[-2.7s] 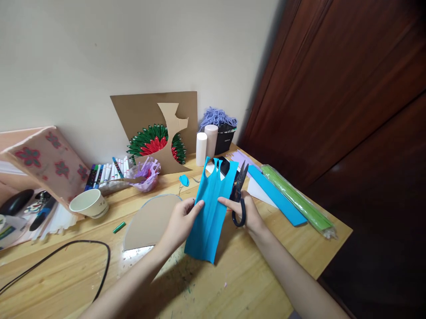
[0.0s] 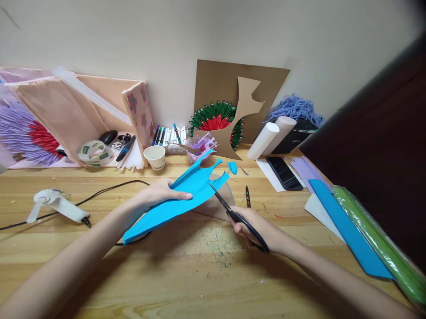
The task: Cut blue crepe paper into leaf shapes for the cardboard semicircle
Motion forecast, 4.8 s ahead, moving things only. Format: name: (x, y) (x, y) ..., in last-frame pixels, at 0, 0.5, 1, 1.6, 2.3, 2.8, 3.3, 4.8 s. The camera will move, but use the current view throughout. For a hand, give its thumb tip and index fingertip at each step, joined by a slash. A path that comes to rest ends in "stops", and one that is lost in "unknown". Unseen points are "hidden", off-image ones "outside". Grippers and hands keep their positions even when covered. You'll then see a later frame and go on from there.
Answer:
blue crepe paper sheet: (176, 200) (174, 203) (173, 209) (171, 216) (169, 216) (166, 220) (158, 228) (213, 194)
black scissors: (238, 218) (233, 219) (229, 217) (227, 219) (225, 218) (223, 213) (209, 199) (293, 207)
blue crepe paper scraps: hidden hidden hidden (219, 188) hidden hidden (202, 192) (204, 144)
right hand: (235, 228)/(236, 228) (226, 226)/(231, 226) (222, 226)/(225, 225) (223, 222)/(220, 225) (214, 224)/(220, 224) (214, 217)/(220, 219) (212, 206)/(215, 202) (259, 197)/(250, 193)

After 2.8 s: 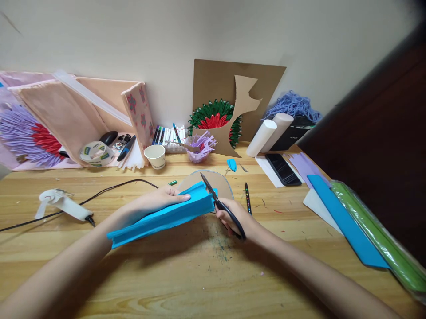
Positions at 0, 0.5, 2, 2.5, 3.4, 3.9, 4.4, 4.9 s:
blue crepe paper sheet: (168, 216) (160, 224) (213, 191) (214, 187) (211, 186) stops
black scissors: (223, 208) (209, 196) (292, 202) stops
black and teal marker pen: (248, 199) (248, 199) (248, 199) (258, 204) (254, 200) (250, 200) stops
blue crepe paper scraps: hidden (202, 190) (203, 143) stops
left hand: (191, 198)/(176, 210) (180, 203)/(168, 217) (229, 199)/(228, 185) (225, 213)/(230, 196) (217, 209)/(227, 197) (217, 210)/(226, 194) (218, 210)/(225, 194) unknown
right hand: (214, 212)/(220, 215) (212, 202)/(215, 199) (258, 193)/(249, 189) (244, 191)/(240, 190) (232, 203)/(233, 202) (227, 203)/(230, 202) stops

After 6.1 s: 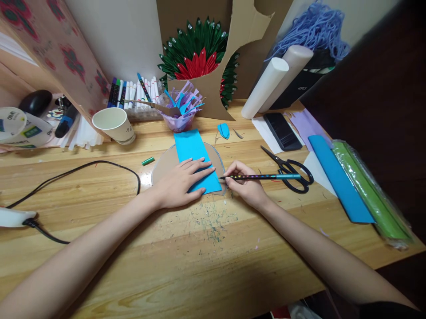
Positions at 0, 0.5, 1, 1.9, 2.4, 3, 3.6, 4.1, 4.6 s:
black and teal marker pen: (260, 177) (248, 183) (248, 183) (253, 183) (249, 185) (248, 188) (250, 183) (256, 180) (259, 182)
right hand: (224, 180)/(228, 179) (217, 180)/(221, 178) (217, 181)/(220, 181) (221, 191)/(224, 191) (219, 178)/(220, 176) (217, 186)/(222, 185) (220, 179)/(223, 178) (224, 183)/(230, 183) (227, 188)/(231, 188)

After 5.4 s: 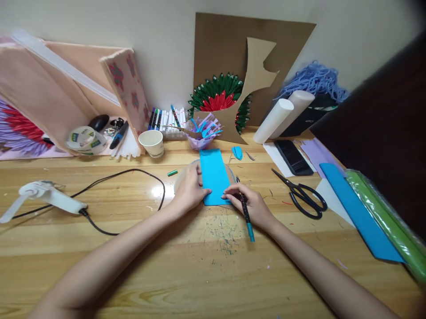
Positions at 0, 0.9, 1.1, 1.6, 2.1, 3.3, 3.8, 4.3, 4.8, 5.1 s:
blue crepe paper sheet: (214, 177) (222, 170) (221, 173) (217, 178) (213, 176) stops
black and teal marker pen: (245, 210) (245, 192) (254, 193) (249, 190) (255, 190) (261, 193) (264, 194) (254, 202) (253, 202) (254, 198)
left hand: (211, 190)/(202, 166) (218, 185)/(213, 187) (222, 186)/(218, 189) (217, 188)/(225, 180) stops
right hand: (227, 197)/(226, 194) (225, 185)/(240, 183) (229, 187)/(243, 183) (239, 175)/(244, 179) (230, 189)/(231, 189) (235, 197)/(241, 200) (234, 193)/(236, 193) (227, 193)/(231, 192) (225, 193)/(231, 196) (225, 192)/(231, 198)

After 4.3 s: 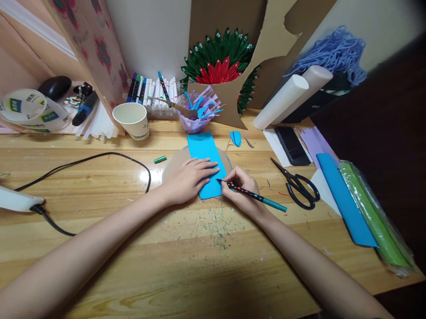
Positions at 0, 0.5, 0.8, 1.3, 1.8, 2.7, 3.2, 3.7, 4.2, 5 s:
black and teal marker pen: (253, 195) (253, 195) (254, 191) (254, 186) (261, 186) (251, 186) (252, 185) (255, 183) (258, 180) (240, 182)
right hand: (222, 184)/(227, 184) (221, 185)/(227, 188) (221, 183)/(228, 190) (221, 182)/(230, 194) (227, 178)/(234, 192) (219, 178)/(228, 190) (222, 174)/(229, 184) (226, 172)/(235, 185) (228, 178)/(241, 189) (210, 173)/(219, 185)

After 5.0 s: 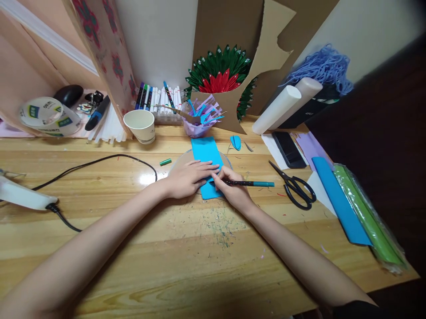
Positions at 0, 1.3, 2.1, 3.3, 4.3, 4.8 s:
black and teal marker pen: (242, 183) (250, 181) (241, 183) (237, 187) (243, 183) (244, 180)
left hand: (206, 182)/(220, 175) (207, 181)/(220, 174) (208, 181)/(220, 174) (208, 185)/(221, 174) (205, 194)/(220, 172) (205, 194)/(220, 171)
right hand: (213, 175)/(221, 185) (217, 178)/(227, 190) (209, 180)/(217, 189) (207, 189)/(218, 197) (214, 176)/(221, 186) (217, 187)/(228, 192)

